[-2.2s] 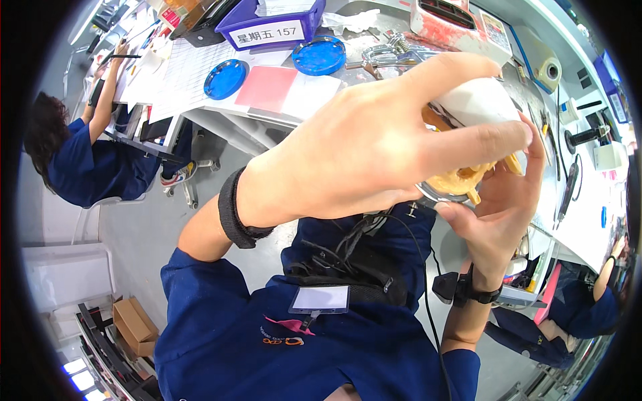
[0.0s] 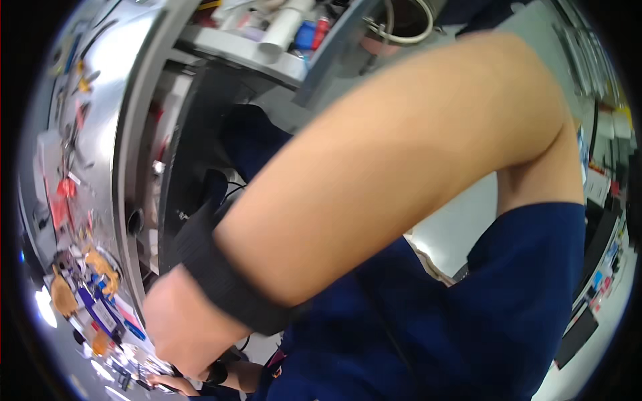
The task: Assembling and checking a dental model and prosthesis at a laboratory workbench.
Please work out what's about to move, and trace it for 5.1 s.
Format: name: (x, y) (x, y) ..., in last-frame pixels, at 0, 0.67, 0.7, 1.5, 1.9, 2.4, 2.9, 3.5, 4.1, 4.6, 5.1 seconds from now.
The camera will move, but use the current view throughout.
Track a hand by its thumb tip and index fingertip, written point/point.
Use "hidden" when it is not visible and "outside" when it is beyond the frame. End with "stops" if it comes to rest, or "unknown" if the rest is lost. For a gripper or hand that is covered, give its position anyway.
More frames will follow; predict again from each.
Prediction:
U-shaped yellow lower dental model: (101, 271) (101, 271) (101, 271) (101, 271) (101, 271) (101, 271) (101, 271) (101, 271) (113, 261) stops
metal partial denture framework: hidden hidden hidden (106, 228) (106, 228) (117, 272) (134, 304) (113, 268) (116, 268) (118, 268) (120, 273)
left hand: (222, 330)/(217, 308) (185, 300)/(189, 292) (184, 303)/(189, 295) (196, 312)/(191, 299) (171, 339)/(148, 332) (137, 299)/(110, 298) (116, 289)/(113, 272) (127, 292)/(104, 293) (137, 273)/(115, 271) stops
right hand: (296, 278)/(309, 252) (282, 248)/(297, 233) (282, 248)/(297, 233) (159, 240)/(162, 225) (123, 225)/(114, 217) (107, 260)/(107, 249) (149, 292)/(127, 282) (92, 251)/(97, 243) (98, 247)/(99, 240) (124, 266)/(109, 248) (131, 275)/(116, 259)

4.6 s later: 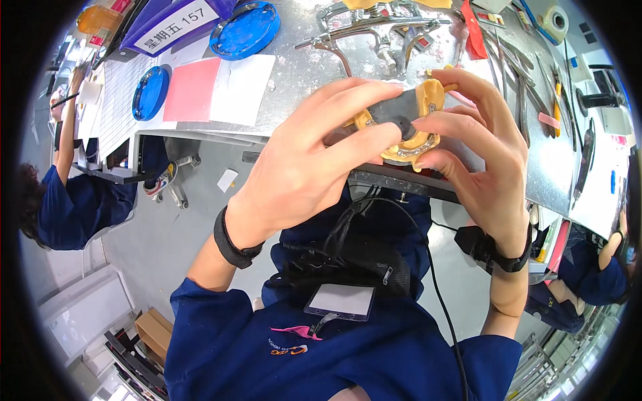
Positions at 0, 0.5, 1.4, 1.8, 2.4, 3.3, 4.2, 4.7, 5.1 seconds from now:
upper dental model with white base: (396, 3) (396, 3) (396, 3) (396, 3) (396, 3) (396, 3) (539, 108) (526, 136) (497, 115)
U-shaped yellow lower dental model: (403, 122) (399, 122) (387, 120) (390, 120) (404, 123) (399, 119) (514, 261) (494, 241) (477, 221)
metal partial denture framework: (409, 149) (401, 152) (401, 139) (393, 142) (411, 138) (408, 145) (471, 196) (518, 245) (508, 220)
left hand: (368, 151)/(387, 134) (354, 144)/(380, 132) (367, 162)/(384, 142) (368, 168)/(361, 89) (371, 165)/(368, 107) (295, 116)/(239, 8) (502, 202)/(600, 79) unknown
right hand: (415, 165)/(427, 123) (402, 180)/(415, 141) (402, 141)/(413, 110) (395, 179)/(422, 108) (385, 192)/(405, 147) (373, 177)/(454, 85) (515, 274)/(567, 112) (547, 335)/(563, 116) (537, 319)/(568, 120)

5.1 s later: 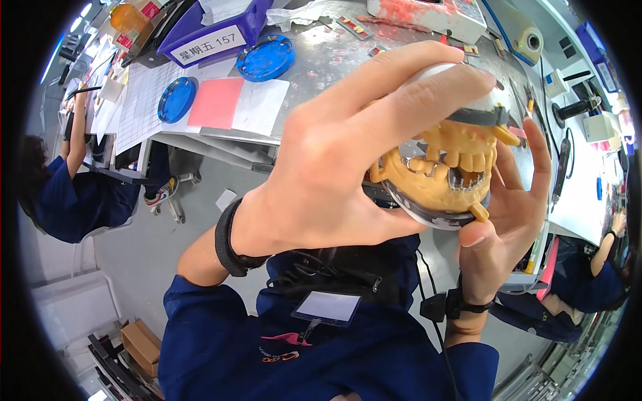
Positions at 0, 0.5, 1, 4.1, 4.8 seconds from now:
upper dental model with white base: (459, 125) (433, 94) (455, 137) outside (409, 20)
U-shaped yellow lower dental model: (436, 190) (424, 176) (417, 183) (398, 129) (398, 129)
metal partial denture framework: (456, 182) (427, 167) (431, 177) (402, 147) (402, 147)
red articulating paper strip: (444, 40) (444, 40) (444, 40) (444, 40) (455, 58)
left hand: (428, 186)/(486, 85) (431, 222)/(434, 33) (422, 183)/(472, 90) unknown
right hand: (488, 235)/(522, 121) (417, 247)/(541, 122) (428, 219)/(502, 111) unknown

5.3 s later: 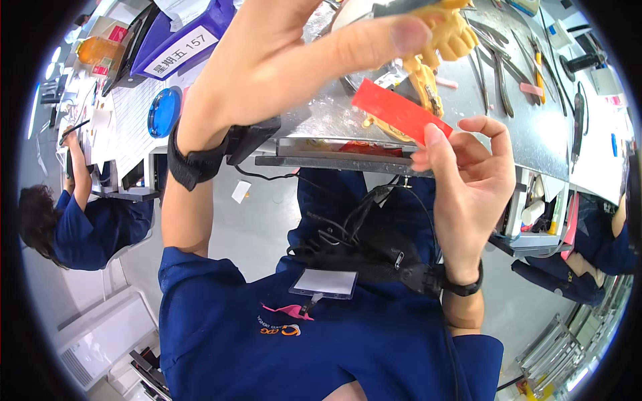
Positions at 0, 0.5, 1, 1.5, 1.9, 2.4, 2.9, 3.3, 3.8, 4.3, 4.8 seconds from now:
upper dental model with white base: (444, 27) (425, 96) outside hidden hidden hidden hidden hidden hidden hidden (350, 22)
metal partial denture framework: (429, 98) (429, 98) (429, 98) (429, 98) (431, 115) (433, 101) (433, 100) (433, 100) (431, 99) (430, 98) (424, 115)
red articulating paper strip: (401, 111) (443, 70) (473, 42) stops
dark corded rotary handpiece: (580, 118) (580, 118) (580, 118) (601, 145) (495, 113) (500, 111) (505, 116) (506, 115) (508, 111) (515, 119) (582, 146)
left hand: (424, 45)/outside (431, 136)/(483, 100) outside (407, 144)/(410, 91) (405, 135)/(410, 111) (402, 133)/(407, 114) (404, 135)/(406, 114) (403, 134)/(405, 114) (401, 133)/(405, 114) (401, 133)/(403, 113) (395, 133)/(401, 114)
right hand: (432, 134)/(455, 124) (435, 134)/(454, 122) (567, 78)/(574, 80) (607, 127)/(596, 118) (479, 120)/(478, 95) (449, 108)/(461, 111) (448, 112)/(460, 116) (447, 110)/(458, 115) (439, 98)/(451, 107) (440, 107)/(455, 116) (583, 130)/(573, 121)

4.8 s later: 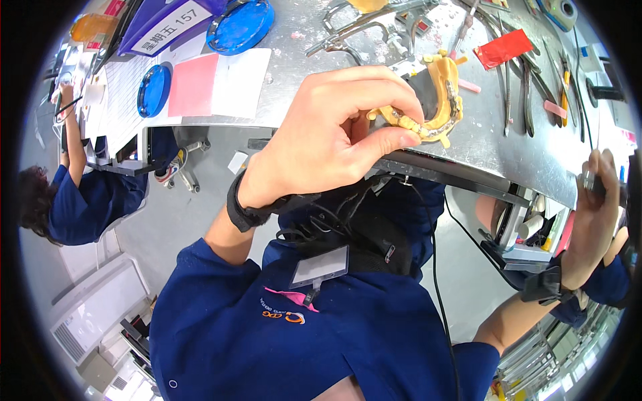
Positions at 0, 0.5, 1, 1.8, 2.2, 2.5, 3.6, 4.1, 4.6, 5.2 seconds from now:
upper dental model with white base: (369, 4) (369, 4) outside (453, 30) (430, 51) outside outside stops
U-shaped yellow lower dental model: (426, 101) (421, 113) (442, 110) (481, 153) (448, 153) (424, 103) (434, 104) stops
metal partial denture framework: (441, 126) (436, 140) (469, 141) (562, 192) (507, 175) (490, 171) (531, 306) hidden hidden hidden
dark corded rotary handpiece: (596, 184) (587, 153) stops
flattened white tissue roll: hidden hidden (531, 233) (531, 233) (531, 233) (531, 233) (526, 267) (527, 256) (535, 233) (517, 200)
white tissue sheet: hidden hidden hidden hidden hidden hidden hidden (555, 261) (587, 203) (498, 392)
left hand: (404, 136)/(414, 116) (173, 61)/(201, 69) unknown
right hand: (600, 169)/(591, 155) (580, 155)/(592, 154) (426, 146)/(507, 56) (440, 172)/(555, 68) (417, 168)/(546, 77) (406, 141)/(475, 90) (538, 291)/(546, 264) (554, 269)/(550, 244) (554, 236)/(551, 229) (487, 389)/(502, 372)

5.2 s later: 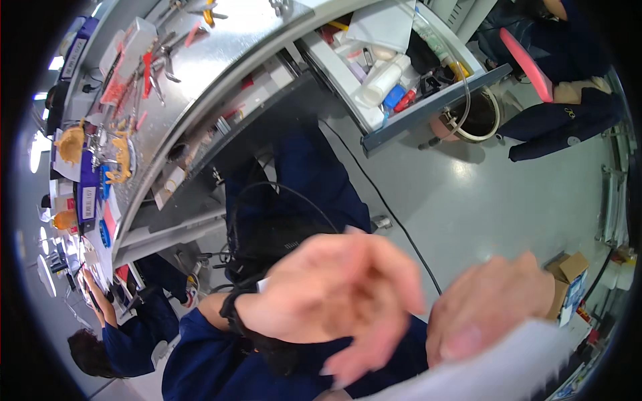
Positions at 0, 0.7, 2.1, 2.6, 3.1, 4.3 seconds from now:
flattened white tissue roll: (384, 81) (384, 81) (384, 81) (412, 77) (480, 168) (497, 162)
white tissue sheet: (492, 369) hidden (457, 139) hidden hidden hidden
left hand: (341, 240)/(416, 301) (429, 288)/(467, 312) (374, 141)/(377, 140) (388, 82)/(369, 64) (393, 176)/(381, 124) (436, 153)/(417, 142)
right hand: (448, 370)/(452, 316) (494, 283)/(500, 282) (468, 149)/(466, 150) (497, 122)/(497, 120) (429, 177)/(417, 144) (437, 211)/(429, 218)

